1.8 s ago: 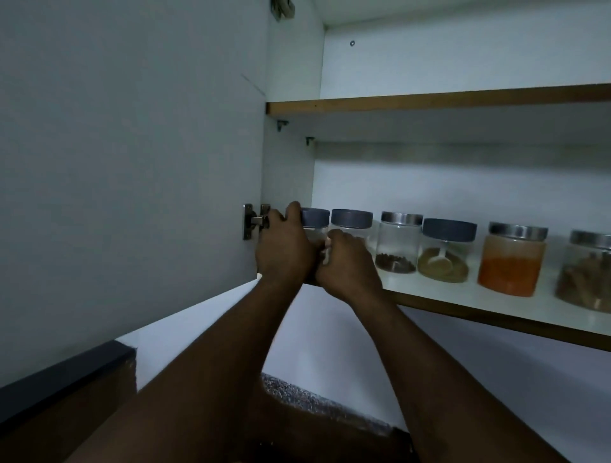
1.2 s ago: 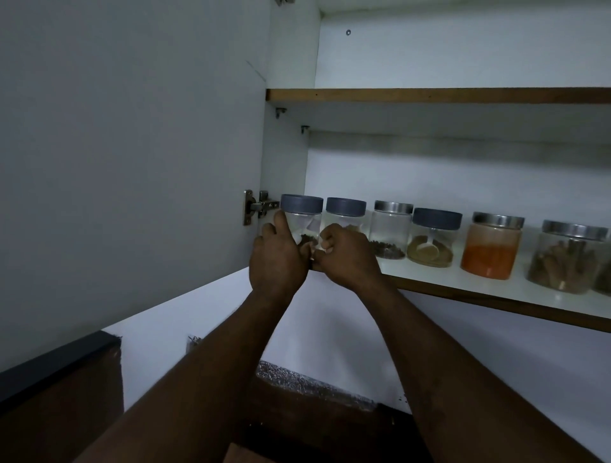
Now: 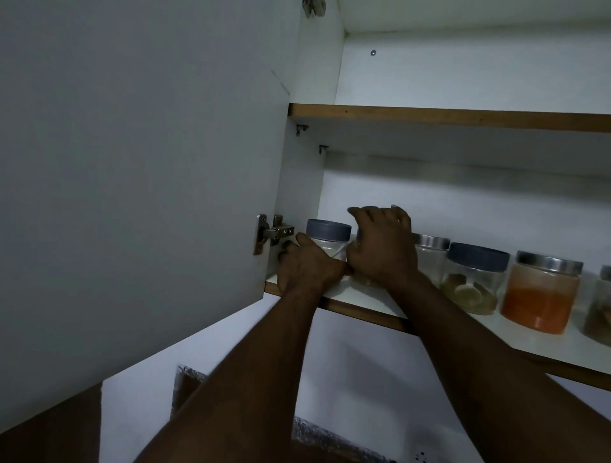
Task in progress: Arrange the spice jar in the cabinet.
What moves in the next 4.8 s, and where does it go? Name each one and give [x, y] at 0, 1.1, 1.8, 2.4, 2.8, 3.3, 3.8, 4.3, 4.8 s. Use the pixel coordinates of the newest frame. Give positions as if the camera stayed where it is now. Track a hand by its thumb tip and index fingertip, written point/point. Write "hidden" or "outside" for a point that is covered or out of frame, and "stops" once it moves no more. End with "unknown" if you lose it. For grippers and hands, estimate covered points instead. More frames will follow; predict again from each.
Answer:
left hand: [349, 263]/[305, 238] [342, 270]/[307, 252] [340, 269]/[312, 258] [335, 269]/[302, 254] [330, 270]/[301, 255] [343, 266]/[304, 251] [339, 267]/[304, 252] [338, 267]/[306, 254] [338, 271]/[303, 250]
right hand: [354, 247]/[354, 213] [336, 226]/[336, 225] [341, 220]/[344, 212] [354, 254]/[370, 235] [371, 258]/[373, 231] [366, 257]/[373, 236] [361, 251]/[374, 234] [365, 250]/[376, 237] [397, 233]/[407, 217]

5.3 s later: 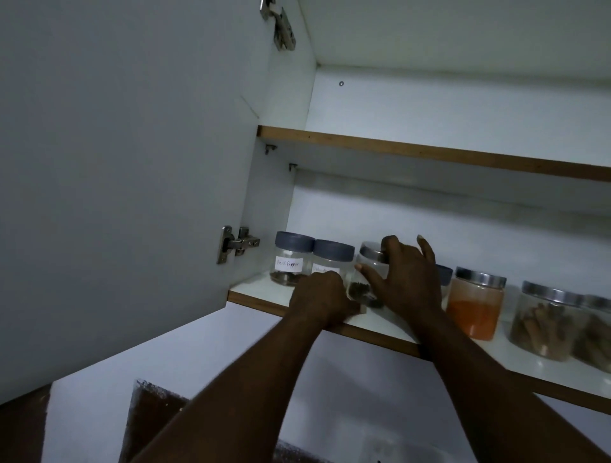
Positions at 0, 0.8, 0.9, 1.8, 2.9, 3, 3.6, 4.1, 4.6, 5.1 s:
steel-lidded cloves jar: [369, 274] [377, 278] stops
grey-lidded garam masala jar: [443, 285] [443, 285] [443, 285] hidden [424, 288] [425, 291] [430, 294] [413, 286] [422, 289] [421, 290]
left hand: [360, 305]/[339, 300] [369, 303]/[341, 296] [368, 303]/[340, 298] [365, 298]/[343, 297] [413, 318]/[400, 319] [411, 318]/[398, 320] [419, 319]/[394, 320] [415, 319]/[390, 316] [413, 318]/[393, 316] [412, 316]/[392, 313]
right hand: [359, 261]/[380, 252] [367, 261]/[384, 251] [377, 264]/[386, 250] [388, 251]/[394, 235] [433, 273]/[442, 270] [435, 276]/[437, 271] [411, 267]/[422, 252] [427, 271]/[427, 268] [431, 263]/[429, 261] [439, 260]/[437, 258]

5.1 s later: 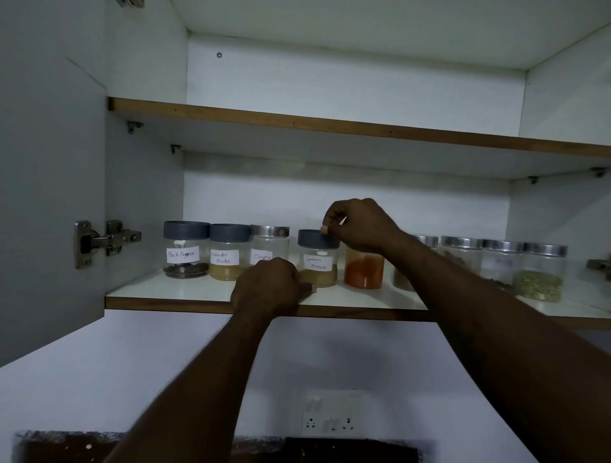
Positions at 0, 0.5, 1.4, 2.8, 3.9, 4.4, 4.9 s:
steel-lidded cinnamon jar: [420, 253] [420, 253] [420, 253] [420, 253] [423, 263] [422, 266] [416, 264]
left hand: [311, 283]/[295, 284] [336, 287]/[332, 290] [354, 285]/[343, 288] [351, 288]/[346, 289] [353, 287]/[351, 286] [385, 290]/[384, 290] [394, 286]/[389, 286]
right hand: [328, 227]/[327, 226] [351, 239]/[371, 231] [355, 237]/[360, 231] [359, 247]/[379, 225] [403, 261]/[431, 233] [412, 258]/[419, 233] [408, 262]/[419, 231]

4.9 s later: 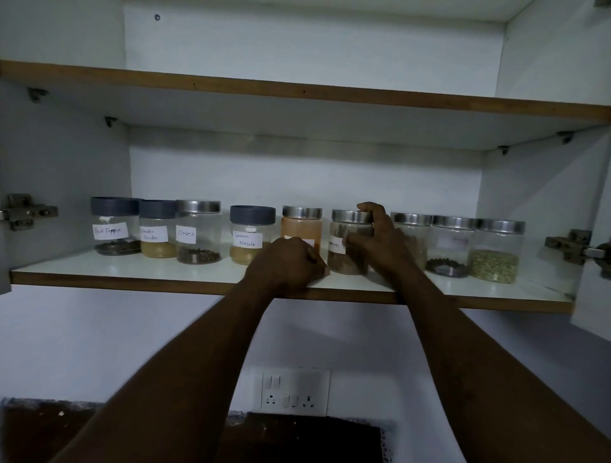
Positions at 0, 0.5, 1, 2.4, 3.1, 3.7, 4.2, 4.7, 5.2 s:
steel-lidded cinnamon jar: [411, 240] [411, 240] [411, 240] [397, 242] [394, 242] stops
steel-lidded black pepper jar: [451, 246] [451, 246] [451, 246] [451, 246] [451, 246] [451, 246] [443, 244] [431, 245] [436, 246]
left hand: [325, 264]/[323, 265] [324, 264]/[323, 266] [322, 264]/[321, 269] [382, 273]/[384, 271] stops
right hand: [342, 239]/[359, 206] [330, 244]/[367, 200] [333, 235]/[375, 196] [381, 250]/[411, 213] [385, 255]/[415, 209] [382, 259]/[419, 210] [435, 233]/[461, 216] [434, 235]/[438, 213] [429, 235]/[449, 213]

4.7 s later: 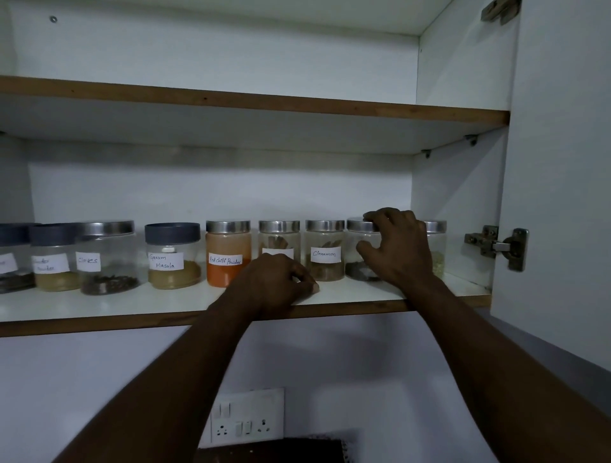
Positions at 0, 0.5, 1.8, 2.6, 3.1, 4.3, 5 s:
steel-lidded fennel jar: [435, 247] [435, 247] [435, 247] [420, 247] [417, 251] stops
left hand: [315, 282]/[314, 283] [315, 282]/[313, 281] [317, 282]/[320, 280] [411, 280]/[409, 289] [394, 264]/[397, 267] [409, 275]/[393, 258] [407, 276]/[394, 264]
right hand: [363, 241]/[368, 218] [359, 240]/[378, 218] [349, 262]/[379, 233] [410, 263]/[450, 235] [414, 259]/[436, 238] [408, 249]/[431, 239] [405, 270]/[427, 240]

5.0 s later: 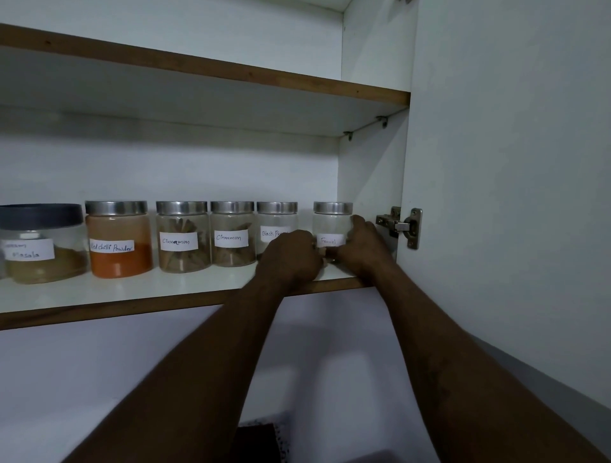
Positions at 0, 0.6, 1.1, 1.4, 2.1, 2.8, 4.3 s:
steel-lidded fennel jar: [332, 232] [329, 229] [326, 224] [325, 225] [323, 223] stops
left hand: [322, 258]/[312, 246] [322, 254]/[313, 253] [320, 257]/[312, 254] [323, 255]/[315, 256] [323, 255]/[314, 257] [265, 258]/[263, 269] [293, 257]/[284, 257]
right hand: [320, 253]/[345, 221] [319, 247]/[349, 193] [317, 243]/[340, 197] [316, 248]/[344, 195] [317, 245]/[344, 192] [264, 238]/[266, 188] [289, 240]/[286, 197]

